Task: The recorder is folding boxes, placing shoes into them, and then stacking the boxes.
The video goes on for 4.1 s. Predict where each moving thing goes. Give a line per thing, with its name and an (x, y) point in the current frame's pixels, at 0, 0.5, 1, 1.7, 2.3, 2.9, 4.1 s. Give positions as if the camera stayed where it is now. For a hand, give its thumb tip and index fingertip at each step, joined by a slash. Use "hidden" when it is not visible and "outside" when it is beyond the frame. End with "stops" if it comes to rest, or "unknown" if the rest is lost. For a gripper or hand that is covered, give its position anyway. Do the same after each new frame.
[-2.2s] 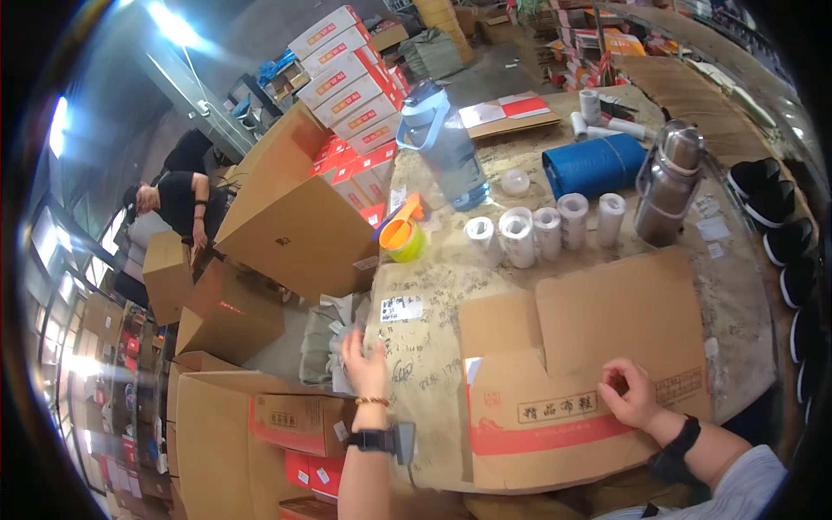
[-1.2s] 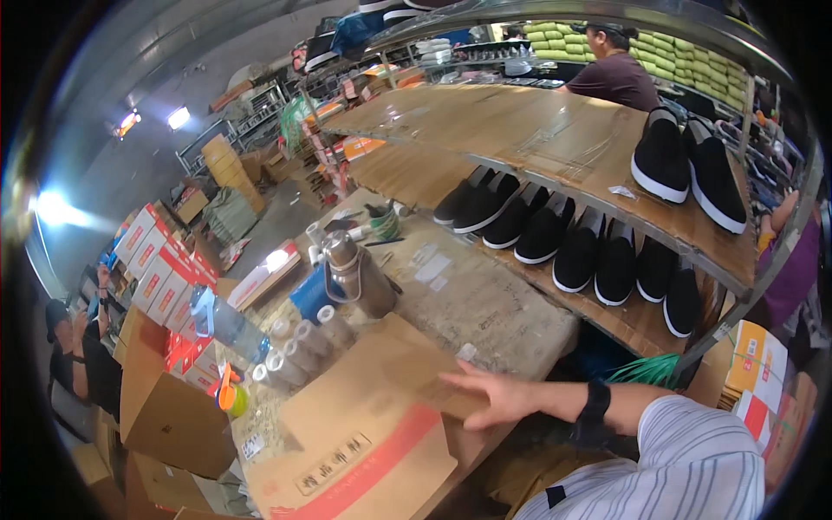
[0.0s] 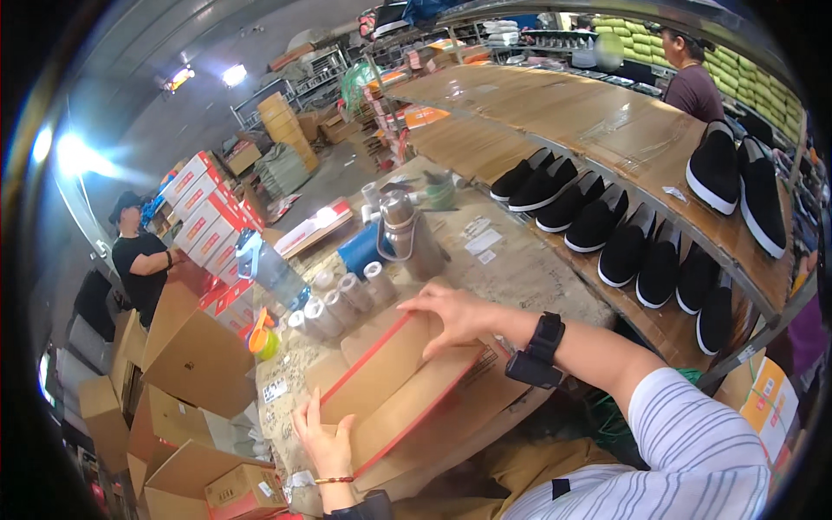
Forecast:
brown shoebox with red stripe: (394, 387) (419, 382) (416, 377) (383, 401) (383, 401) (388, 382) (406, 424)
pair of black slip-on shoes: (642, 256) (642, 256) (618, 262) (541, 326) (376, 374) (401, 379) hidden
left hand: (349, 423)/(315, 395) (368, 410)/(341, 386) (380, 406)/(357, 383) (489, 416)/(473, 387) (404, 421)/(408, 407) (342, 413)/(304, 401) (387, 467)/(328, 440)
right hand: (422, 353)/(399, 310) (511, 287)/(510, 280) (621, 245)/(622, 245) (530, 346)/(500, 337) (412, 363)/(406, 359) (452, 317)/(452, 304) (488, 323)/(470, 331)

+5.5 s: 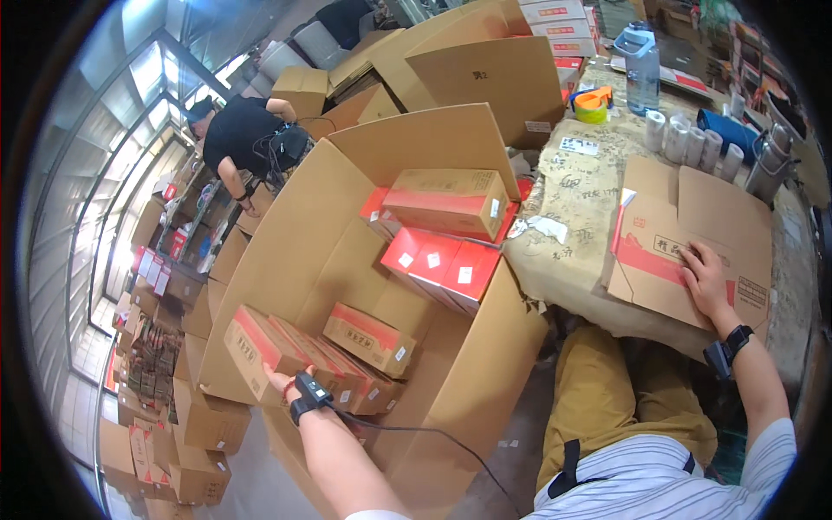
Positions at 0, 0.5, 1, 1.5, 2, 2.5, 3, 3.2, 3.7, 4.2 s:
brown shoebox with red stripe: (263, 354) (290, 349) stops
brown shoebox with red stripe: (689, 247) (689, 247) (707, 252) (763, 249) (726, 221) (724, 228) (723, 241) (731, 245) (724, 251) (722, 251)
left hand: (261, 360)/(283, 360) (440, 309)/(423, 295) (623, 286)/(601, 254) (704, 245)/(681, 187) (653, 177)/(642, 170) (679, 228)/(659, 166) (680, 227)/(677, 192) (682, 221)/(678, 186) (701, 249)/(696, 214) (700, 255)/(697, 217)
right hand: (689, 271)/(688, 253) (699, 268)/(698, 252) (732, 343)/(752, 316) (789, 326)/(790, 295) (746, 240)/(748, 208) (786, 203)/(792, 191) (759, 241)/(764, 211) (764, 233)/(769, 210) (820, 275)/(822, 279) unknown

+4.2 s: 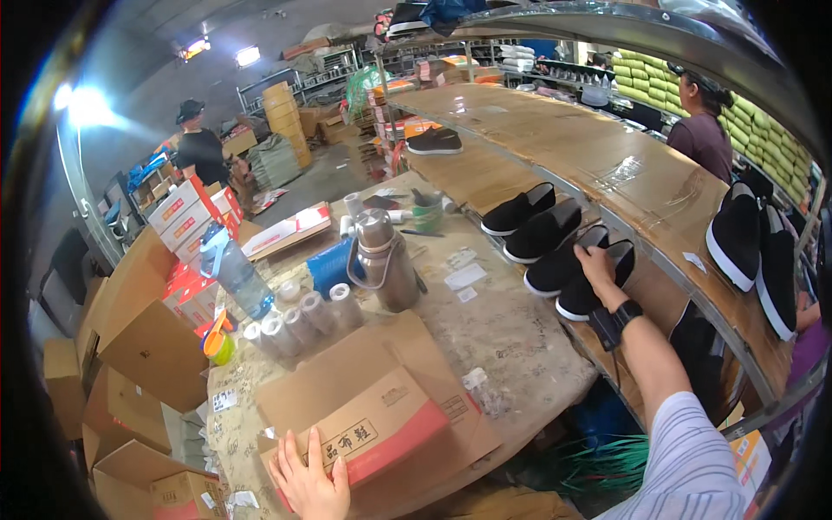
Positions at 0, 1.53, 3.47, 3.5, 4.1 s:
brown shoebox with red stripe: (361, 435) (302, 442) (328, 481) (319, 486) hidden
pair of black slip-on shoes: (581, 272) (352, 406) hidden hidden hidden
left hand: (340, 464)/(312, 433) (347, 469)/(346, 454) (312, 501)/(281, 476) (301, 510)/(272, 483) unknown
right hand: (574, 246)/(583, 258) (375, 401)/(372, 392) (426, 353)/(400, 361) (418, 352)/(391, 362) (365, 458)/(346, 436)

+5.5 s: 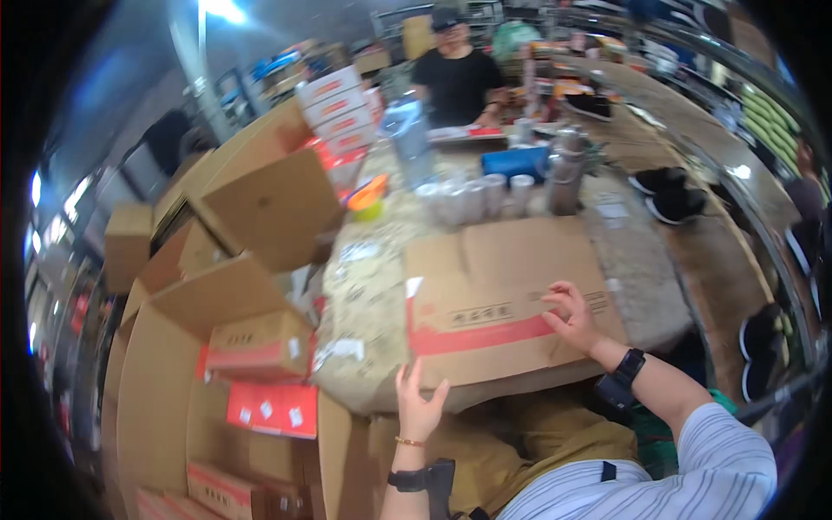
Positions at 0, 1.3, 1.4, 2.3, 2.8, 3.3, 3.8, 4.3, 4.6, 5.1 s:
brown shoebox with red stripe: (507, 299) (516, 276) (518, 275) (556, 265) (549, 286) (551, 294) (576, 256) (576, 256) (562, 259) (521, 256)
pair of black slip-on shoes: (763, 351) (763, 351) (763, 351) (763, 351) (760, 351) (713, 267) (658, 265) (576, 243) (528, 288) (528, 288)
left hand: (449, 385)/(426, 359) (458, 288)/(426, 258) (464, 297)/(427, 256) (481, 271)/(459, 235) (509, 296)/(486, 265) (495, 294)/(485, 268) (598, 334)/(590, 309) (522, 323)/(528, 313) (451, 296)/(452, 286) (482, 310)/(438, 255)
right hand: (548, 319)/(546, 296) (550, 280)/(542, 267) (549, 284)/(540, 270) (603, 243)/(608, 214) (767, 313)/(777, 319) (722, 265)/(717, 277) (682, 284)/(660, 268) (609, 266)/(612, 224) (604, 241)/(606, 226) (571, 269)/(563, 247)

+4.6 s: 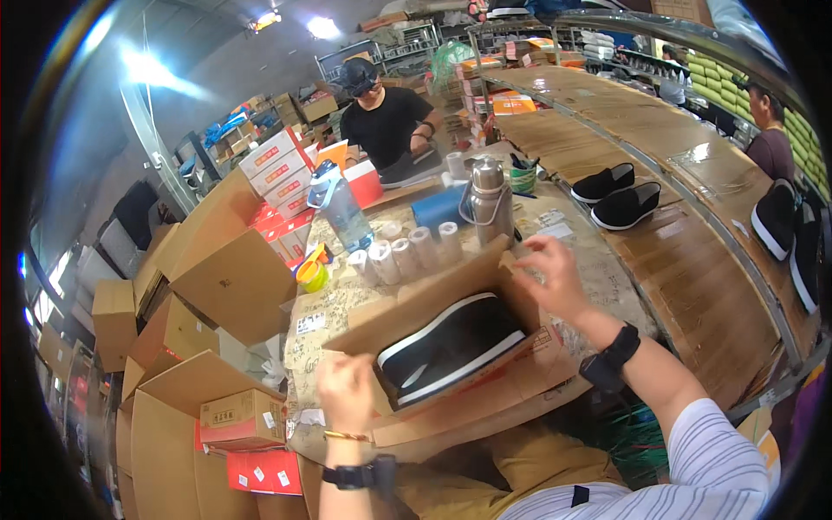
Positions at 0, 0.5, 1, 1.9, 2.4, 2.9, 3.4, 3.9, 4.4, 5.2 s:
brown shoebox with red stripe: (439, 341) (429, 325) (444, 355) (455, 367) (298, 416) (218, 411) (229, 405) stops
left hand: (373, 369)/(372, 361) (416, 371)/(362, 329) (372, 381)/(376, 367) (449, 427)/(436, 380) (355, 439)/(323, 426) (209, 416)/(213, 418) (332, 425)/(312, 406) (392, 430)/(371, 396) (428, 425)/(413, 391) (431, 432)/(422, 393)
right hand: (520, 287)/(519, 271) (501, 313)/(490, 292) (522, 326)/(493, 289) (523, 316)/(515, 291) (423, 410)/(403, 371) (417, 414)/(403, 391) (424, 404)/(414, 382) (418, 410)/(414, 399) (424, 420)/(423, 412) (433, 422)/(435, 415)

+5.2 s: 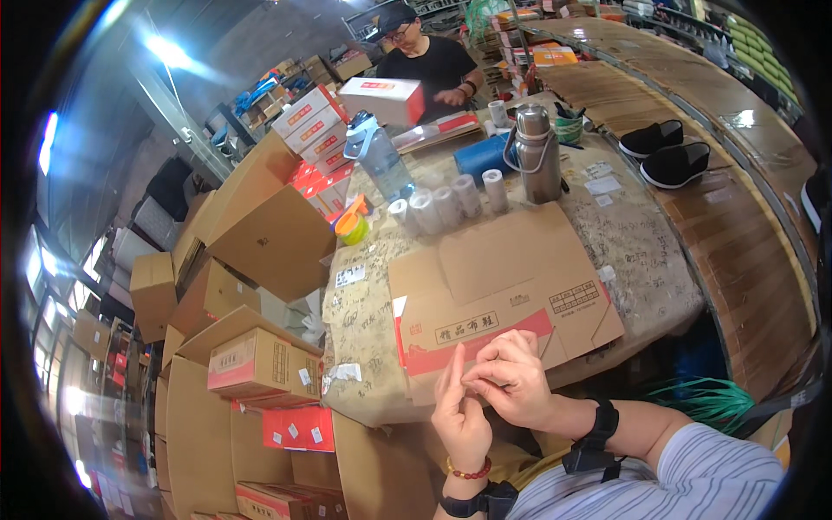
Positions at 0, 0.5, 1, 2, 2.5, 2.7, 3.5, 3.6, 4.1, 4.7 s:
brown shoebox with red stripe: (502, 296) (502, 296) (502, 296) (496, 306) (475, 326) (491, 318) (493, 286) (488, 295) (488, 300) (491, 309)
left hand: (468, 394)/(461, 352) (465, 394)/(450, 350) (456, 400)/(440, 359) (442, 397)/(407, 380) (412, 382)/(366, 374) (456, 405)/(400, 379) (450, 318)/(394, 275) (437, 316)/(394, 282) (438, 315)/(399, 285) (475, 324)/(452, 292)
right hand: (471, 385)/(473, 377) (477, 388)/(476, 383) (580, 299)/(579, 298) (583, 337)/(591, 295) (586, 356)/(598, 283) (621, 302)/(616, 261) (574, 203)/(572, 193) (555, 224)/(554, 205) (558, 259)/(561, 222) (754, 263)/(764, 267)

